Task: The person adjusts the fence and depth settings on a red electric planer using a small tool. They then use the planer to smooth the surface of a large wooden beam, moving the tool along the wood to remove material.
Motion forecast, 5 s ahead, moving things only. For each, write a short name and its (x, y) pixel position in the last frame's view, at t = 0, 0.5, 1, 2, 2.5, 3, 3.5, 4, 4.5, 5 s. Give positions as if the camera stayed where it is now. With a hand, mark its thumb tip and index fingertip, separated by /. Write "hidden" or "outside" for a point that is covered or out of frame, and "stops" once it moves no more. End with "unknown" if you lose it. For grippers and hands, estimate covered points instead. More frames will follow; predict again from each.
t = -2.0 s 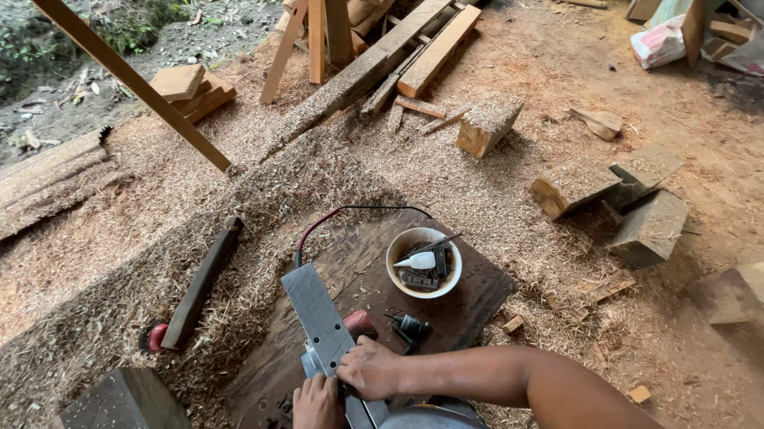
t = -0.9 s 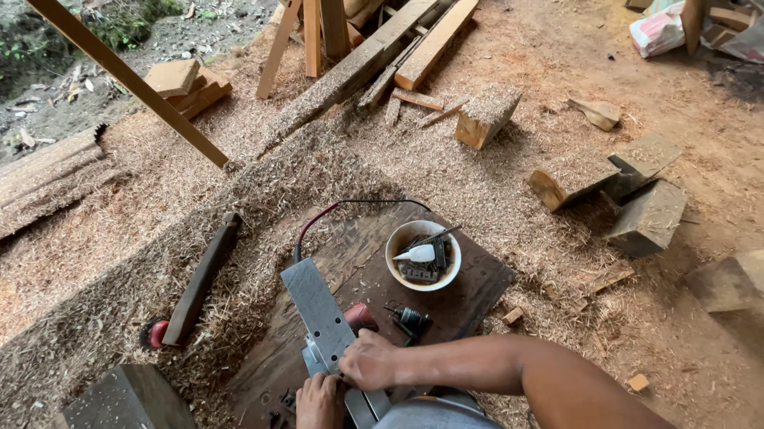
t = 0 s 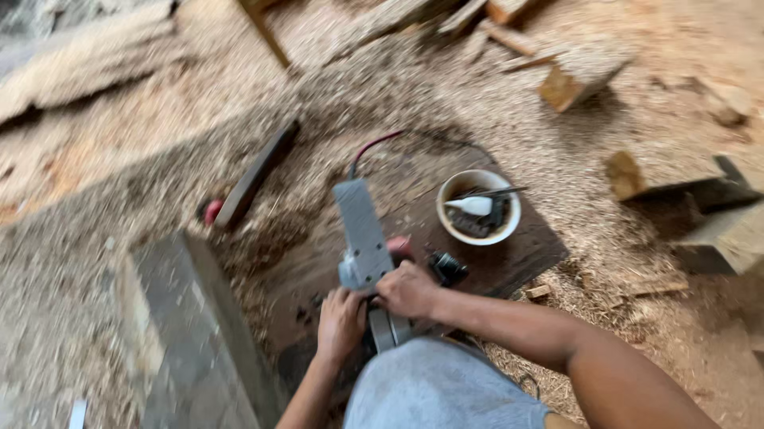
planer blade with metal holder strip: hidden hidden hidden hidden hidden (331, 338) (325, 333) (361, 307) (370, 303) (373, 302)
left hand: (365, 307)/(364, 298) (355, 302)/(350, 280) (356, 303)/(351, 280) (355, 302)/(352, 278) (353, 300)/(345, 278) (339, 353)/(318, 323) (330, 337)/(309, 328) (356, 316)/(334, 309) (367, 314)/(342, 309) (370, 311)/(346, 306)
right hand: (378, 304)/(390, 297) (383, 297)/(392, 292) (384, 297)/(388, 295) (422, 274)/(425, 272) (424, 292)/(427, 289) (428, 300)/(430, 297) (418, 303)/(419, 300) (391, 309)/(388, 306) (396, 309)/(397, 312) (395, 304)/(393, 304)

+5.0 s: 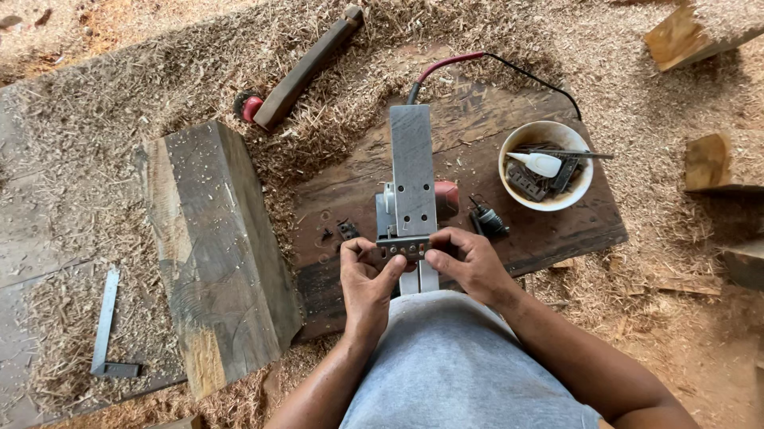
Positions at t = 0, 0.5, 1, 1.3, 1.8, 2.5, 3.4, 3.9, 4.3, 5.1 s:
planer blade with metal holder strip: (403, 247) (460, 234) (445, 240) (434, 240) (409, 242) stops
dark metal blade clamp plate with holes: (347, 230) (347, 230) (347, 230) (347, 230) (347, 230) (347, 230) (347, 230) (347, 230) (344, 236) (412, 262)
small dark bolts: (326, 234) (326, 234) (326, 234) (326, 234) (326, 234) (326, 234) (319, 232) (312, 240) hidden hidden
left hand: (400, 257)/(374, 245) (368, 238)/(357, 222) (376, 245)/(367, 225) (376, 245)/(367, 225) (377, 246)/(368, 226) (378, 246)/(370, 225) (329, 240)/(331, 235) (323, 236)/(321, 231) (339, 230)/(335, 246) (407, 280)/(397, 272)
right hand: (428, 255)/(424, 253) (477, 235)/(473, 242) (460, 240)/(459, 246) (454, 241)/(459, 248) (424, 243)/(439, 245) (426, 243)/(439, 244) (442, 246)/(450, 247) (444, 248)/(452, 248) (445, 249)/(452, 250) (436, 254)/(441, 257)

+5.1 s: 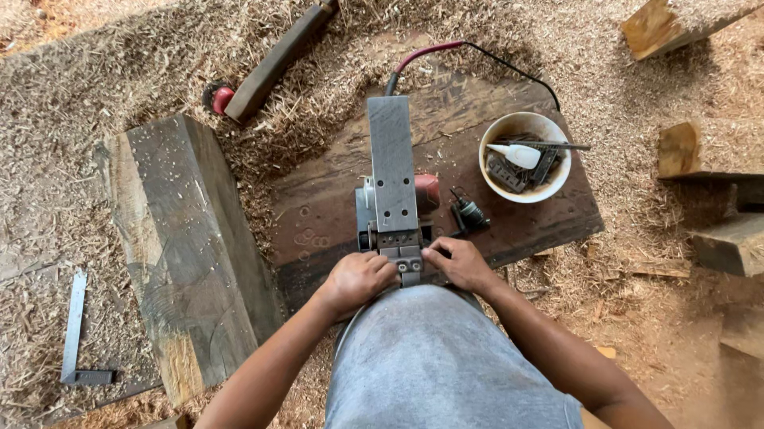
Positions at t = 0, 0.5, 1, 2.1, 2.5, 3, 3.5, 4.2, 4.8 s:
dark metal blade clamp plate with holes: (402, 265) (402, 256) (398, 241) hidden hidden (386, 244) stops
small dark bolts: hidden hidden hidden (384, 260) (396, 246) hidden hidden hidden hidden
left hand: (397, 282)/(386, 275) (388, 272)/(378, 268) (384, 244)/(371, 247) (389, 271)/(394, 237) (393, 245)/(395, 244) (357, 241)/(347, 234) stops
right hand: (425, 255)/(430, 258) (420, 266)/(428, 263) (414, 239)/(424, 239) (399, 270)/(392, 258) (402, 252)/(397, 242) (415, 246)/(412, 241) (411, 251)/(409, 251) (405, 244)/(411, 241) (394, 244)/(413, 243)

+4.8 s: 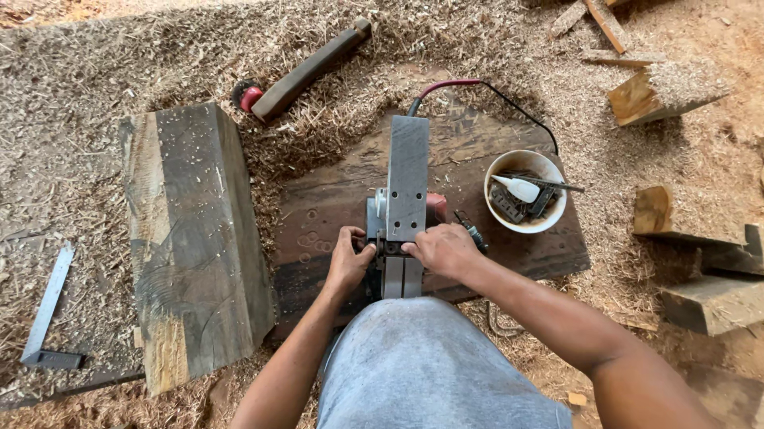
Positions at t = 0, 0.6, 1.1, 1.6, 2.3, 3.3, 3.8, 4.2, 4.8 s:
left hand: (372, 246)/(361, 234) (365, 258)/(371, 232) (377, 236)/(379, 232) (386, 248)/(386, 241) (396, 250)/(397, 245) (396, 257)/(402, 243) stops
right hand: (407, 248)/(424, 250) (400, 249)/(415, 246) (412, 237)/(412, 226) (411, 248)/(409, 239) (413, 248)/(410, 243) (407, 257)/(418, 245) (410, 256)/(415, 247) (409, 253)/(413, 240) (412, 253)/(414, 239)

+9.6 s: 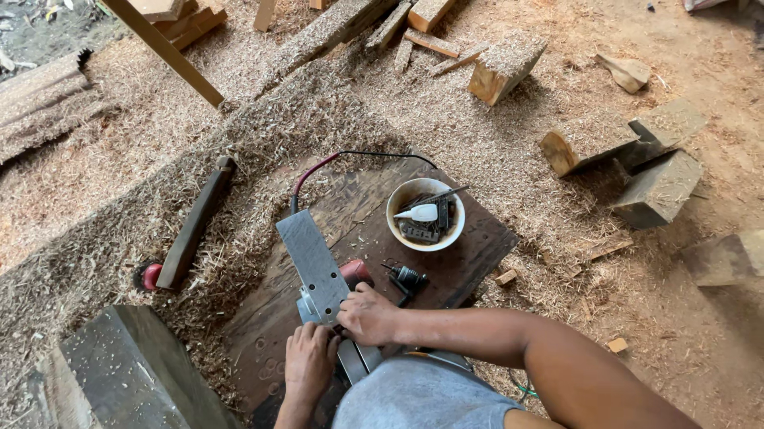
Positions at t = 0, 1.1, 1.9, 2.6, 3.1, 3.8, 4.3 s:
left hand: (339, 341)/(333, 333) (336, 342)/(334, 332) (334, 341)/(330, 333) (334, 340)/(331, 334) (339, 336)/(331, 333) (340, 340)/(339, 337) (357, 336)/(351, 333)
right hand: (349, 332)/(352, 326) (347, 332)/(350, 326) (350, 329)/(351, 326) (355, 328)/(353, 326) (354, 327)/(361, 314) (361, 329)/(362, 318) (365, 329)/(366, 321)

